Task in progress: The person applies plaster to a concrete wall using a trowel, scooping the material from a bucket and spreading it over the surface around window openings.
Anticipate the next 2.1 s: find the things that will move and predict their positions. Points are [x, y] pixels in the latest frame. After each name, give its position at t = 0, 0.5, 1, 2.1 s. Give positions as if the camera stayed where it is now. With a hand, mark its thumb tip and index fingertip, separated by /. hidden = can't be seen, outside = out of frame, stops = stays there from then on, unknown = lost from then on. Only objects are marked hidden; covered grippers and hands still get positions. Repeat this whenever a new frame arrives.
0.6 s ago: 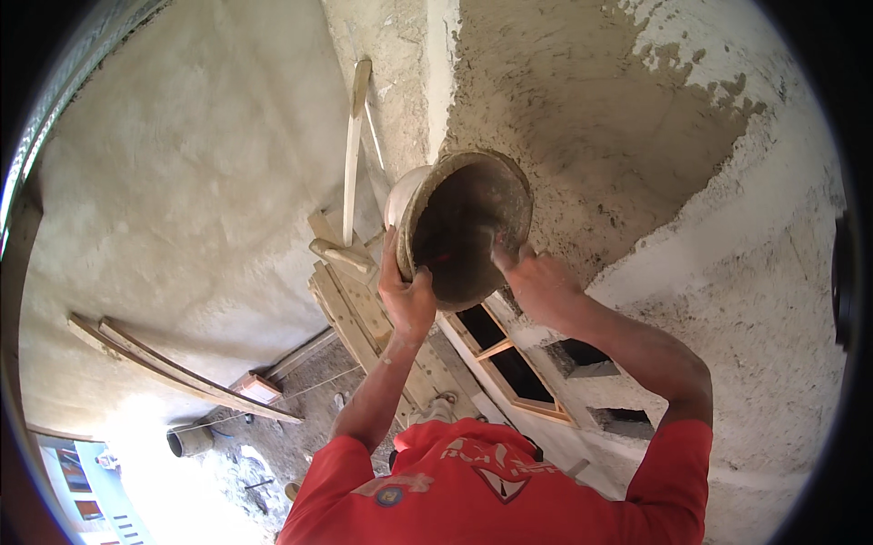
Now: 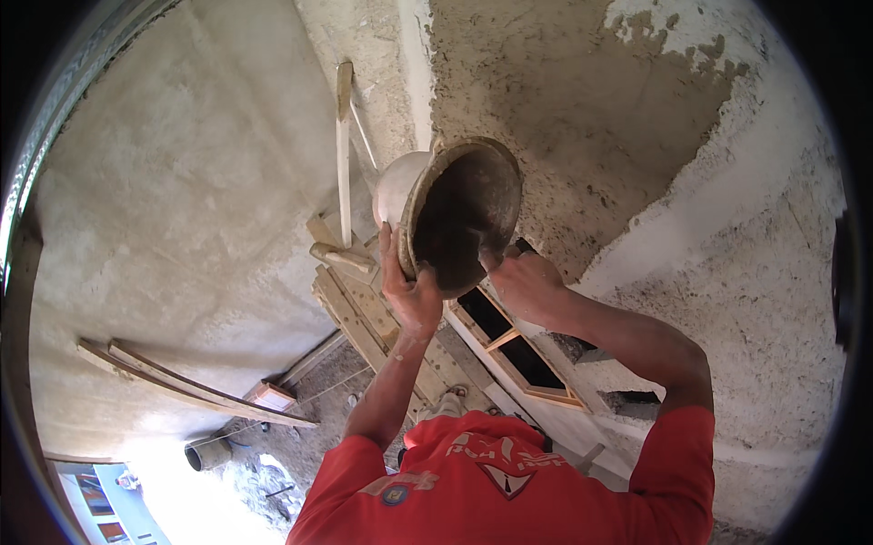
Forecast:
plaster-coated bucket: [450, 215] [453, 206] [453, 222] [365, 261]
trowel with wooden handle: [482, 243] [495, 211] [481, 259] outside
left hand: [420, 268]/[397, 225] [419, 263]/[403, 220] [419, 271]/[407, 223] [344, 309]/[325, 283]
right hand: [514, 278]/[494, 245] [514, 225]/[507, 207] [495, 269]/[487, 250] outside

